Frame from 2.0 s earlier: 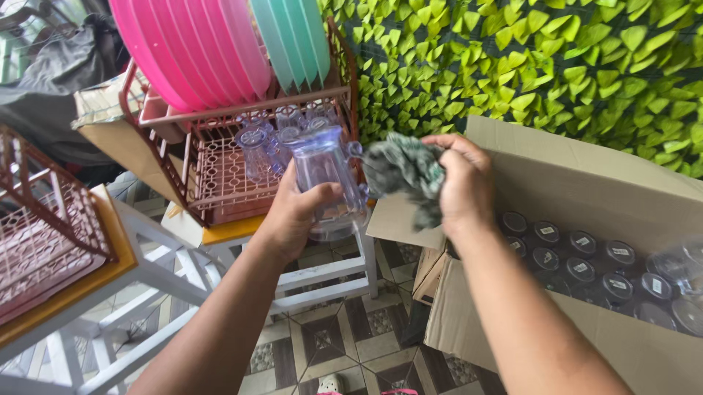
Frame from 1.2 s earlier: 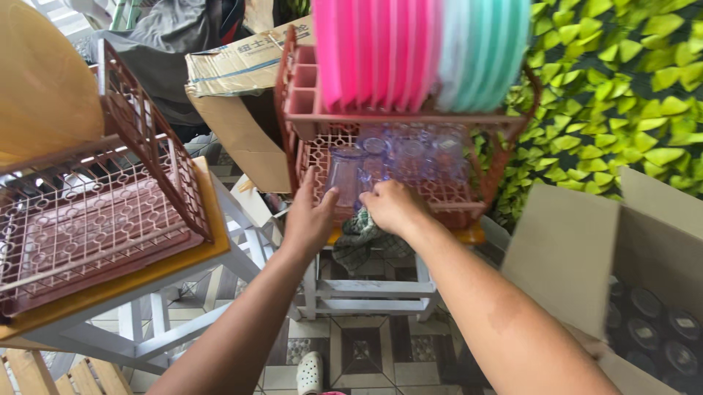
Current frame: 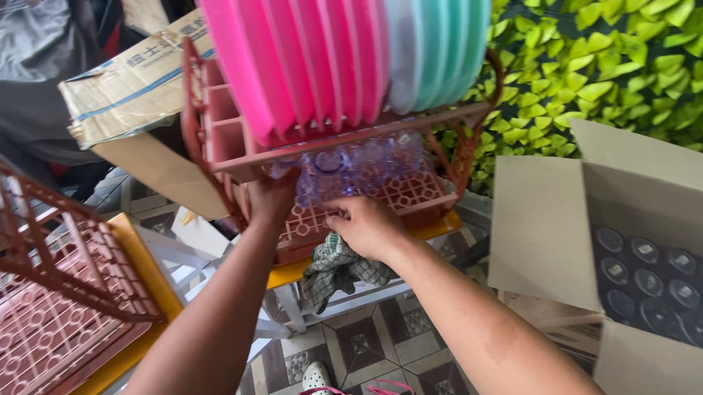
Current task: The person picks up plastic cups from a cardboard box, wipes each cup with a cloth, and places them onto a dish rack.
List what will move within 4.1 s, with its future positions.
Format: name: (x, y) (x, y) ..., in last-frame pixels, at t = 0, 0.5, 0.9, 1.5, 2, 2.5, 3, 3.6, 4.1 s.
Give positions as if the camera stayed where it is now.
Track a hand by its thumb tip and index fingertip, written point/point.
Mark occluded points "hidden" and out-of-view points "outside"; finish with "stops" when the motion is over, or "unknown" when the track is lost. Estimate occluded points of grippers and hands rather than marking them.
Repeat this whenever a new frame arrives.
green checkered cloth: (338, 269) (371, 259) (365, 234) (368, 208) (570, 225) outside outside outside outside
left hand: (297, 169)/(268, 147) (259, 147)/(233, 152) (297, 154)/(265, 147) (305, 176)/(284, 169) (562, 199)/(563, 187) outside (667, 194)/(667, 207) (634, 176)/(624, 202) (679, 230)/(658, 245)
right hand: (330, 221)/(327, 205) (368, 206)/(361, 197) (368, 185)/(363, 180) (394, 155)/(377, 166) (595, 247)/(601, 204) outside outside outside outside

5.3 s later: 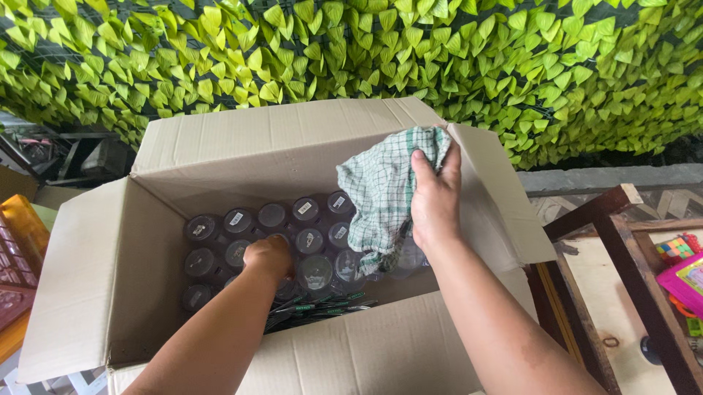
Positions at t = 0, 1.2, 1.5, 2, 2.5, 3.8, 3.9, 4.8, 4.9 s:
green checkered cloth: (384, 192) (289, 176) (234, 173) (185, 175) (197, 135) (21, 267) (25, 325) (227, 225) (234, 245)
clear purple plastic cup: (279, 246) (247, 186) (180, 208) (131, 196) (182, 222) outside outside (142, 272) (125, 283)
left hand: (289, 278)/(274, 255) (228, 119)/(230, 123) (192, 167)/(154, 121) (133, 168)/(119, 139) (170, 189)/(148, 152) outside outside (146, 244)/(100, 172) (178, 258)/(80, 183)
right hand: (417, 153)/(438, 126) (265, 123)/(265, 112) (232, 120)/(207, 120) (190, 146)/(154, 144) (190, 123)/(166, 117) outside outside (186, 130)/(159, 154) (174, 156)/(161, 184)

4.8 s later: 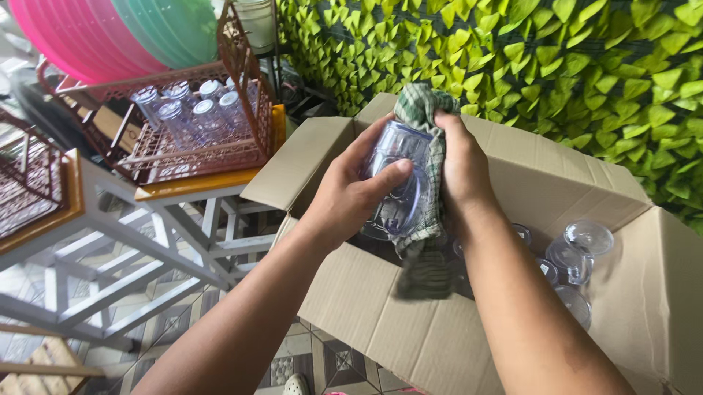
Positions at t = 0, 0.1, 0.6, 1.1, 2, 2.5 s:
green checkered cloth: (426, 187) (430, 200) (422, 213) (470, 199) (358, 188) (342, 161)
clear purple plastic cup: (393, 179) (390, 177) (387, 184) (428, 197) (313, 152) (294, 142)
left hand: (408, 164)/(394, 116) (414, 183)/(387, 116) (409, 200)/(377, 139) (451, 226)/(420, 158) (298, 117)/(317, 118) (271, 106)/(308, 104)
right hand: (446, 113)/(417, 121) (438, 125)/(412, 139) (425, 142)/(406, 152) (441, 115)/(398, 120) (345, 91)/(335, 90) (308, 43)/(304, 52)

